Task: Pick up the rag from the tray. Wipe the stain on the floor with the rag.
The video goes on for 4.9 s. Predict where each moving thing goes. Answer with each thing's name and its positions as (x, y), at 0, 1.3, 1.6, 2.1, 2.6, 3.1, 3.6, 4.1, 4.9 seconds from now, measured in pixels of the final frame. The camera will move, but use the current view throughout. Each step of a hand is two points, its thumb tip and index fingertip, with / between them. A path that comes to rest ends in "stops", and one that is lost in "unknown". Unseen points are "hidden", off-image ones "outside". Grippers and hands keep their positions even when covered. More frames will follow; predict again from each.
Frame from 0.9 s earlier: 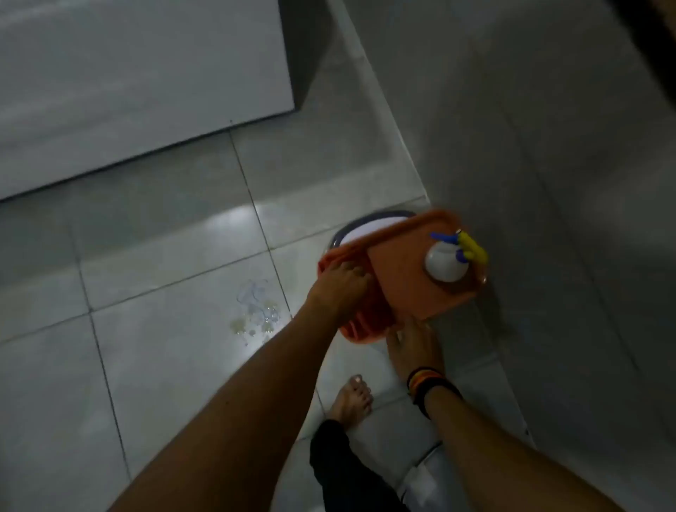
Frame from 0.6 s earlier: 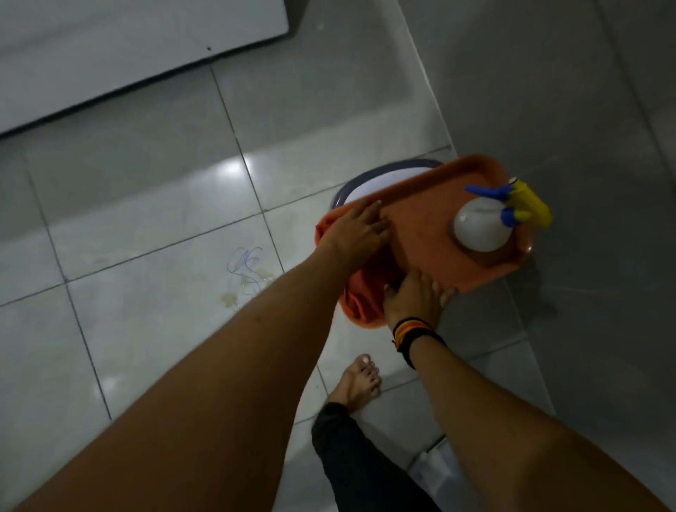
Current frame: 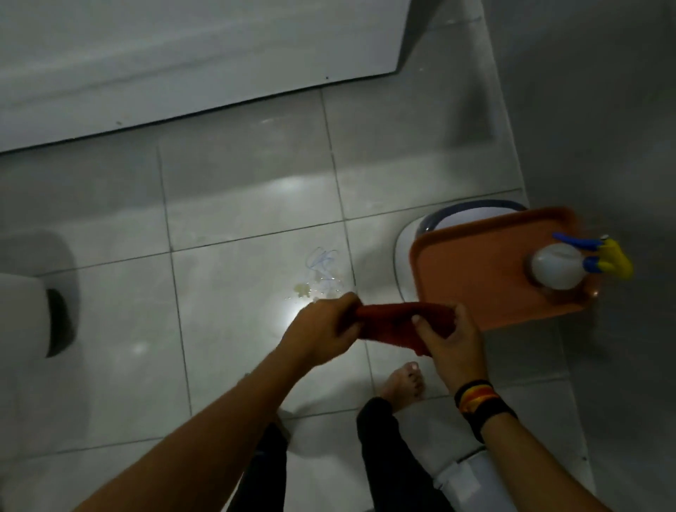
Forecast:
red rag: (401, 324) (351, 323) (327, 328) (311, 311) (300, 288) (294, 259) (289, 320) (319, 306) (327, 321)
left hand: (359, 326)/(356, 317) (310, 346)/(262, 326) (308, 335)/(262, 319) (306, 322)/(257, 307) (305, 325)/(254, 308) (283, 331)/(233, 320) (272, 328)/(229, 318) (277, 332)/(232, 319) (295, 336)/(266, 315)
right hand: (415, 319)/(430, 310) (339, 316)/(349, 297) (314, 332)/(309, 311) (298, 315)/(294, 294) (285, 290)/(286, 268) (277, 258)/(284, 238) (278, 337)/(263, 324) (306, 309)/(303, 288) (328, 308)/(332, 293)

